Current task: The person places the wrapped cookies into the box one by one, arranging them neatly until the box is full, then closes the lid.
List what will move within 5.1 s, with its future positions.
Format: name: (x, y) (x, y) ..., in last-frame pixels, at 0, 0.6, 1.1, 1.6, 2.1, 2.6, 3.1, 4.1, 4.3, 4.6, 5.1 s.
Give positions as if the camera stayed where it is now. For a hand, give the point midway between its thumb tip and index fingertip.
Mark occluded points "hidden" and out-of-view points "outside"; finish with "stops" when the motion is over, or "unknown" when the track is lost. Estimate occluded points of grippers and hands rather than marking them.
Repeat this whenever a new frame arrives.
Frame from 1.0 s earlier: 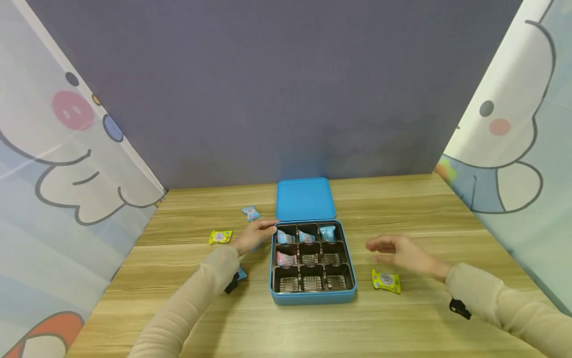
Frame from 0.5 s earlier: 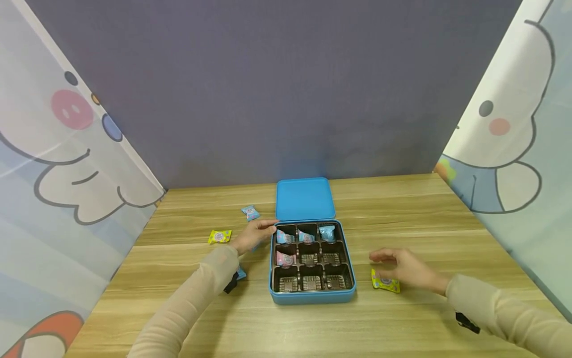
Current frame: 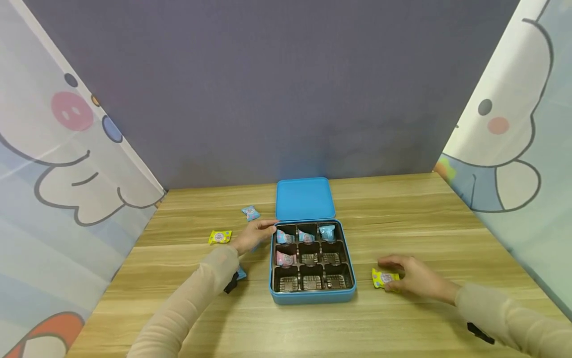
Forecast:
yellow wrapped cookie: (386, 279) (385, 278) (383, 274) (381, 272) (379, 266) (378, 258) (376, 248) (369, 224) (364, 220) (357, 219) (346, 220)
right hand: (384, 281) (383, 286) (384, 283) (383, 280) (383, 273) (381, 265) (379, 254) (371, 228) (365, 224) (358, 223) (346, 225)

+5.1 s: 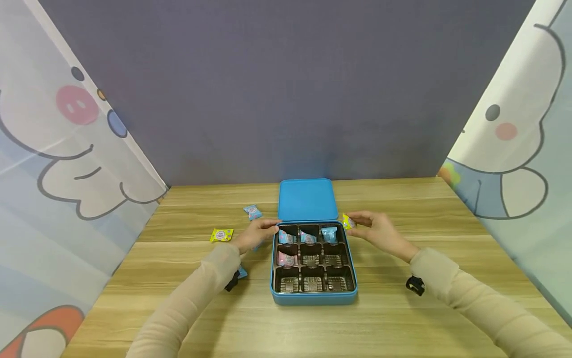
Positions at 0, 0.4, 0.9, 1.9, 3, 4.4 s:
yellow wrapped cookie: (349, 222) (338, 225) (326, 230) (314, 238) (310, 253) (309, 258)
right hand: (349, 227) (336, 229) (323, 235) (310, 244) (307, 258) (307, 255)

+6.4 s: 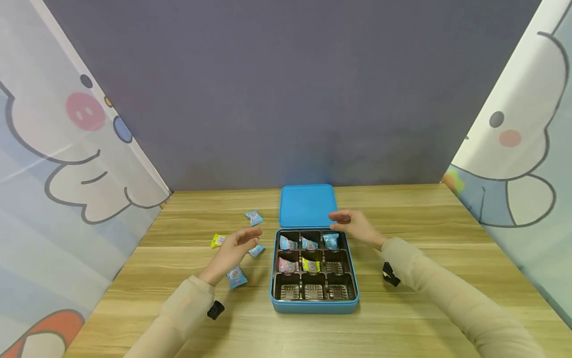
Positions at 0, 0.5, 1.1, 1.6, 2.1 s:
left hand: (257, 238) (256, 242) (247, 236) (242, 213) (247, 211)

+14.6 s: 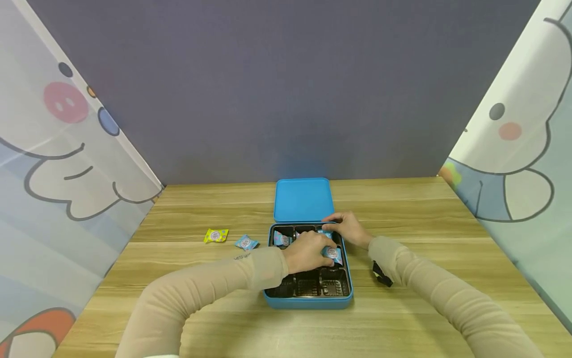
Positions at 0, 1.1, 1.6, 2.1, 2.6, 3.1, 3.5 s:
left hand: (337, 261) (338, 262) (338, 259) (337, 256) (325, 245) (301, 235) (284, 229)

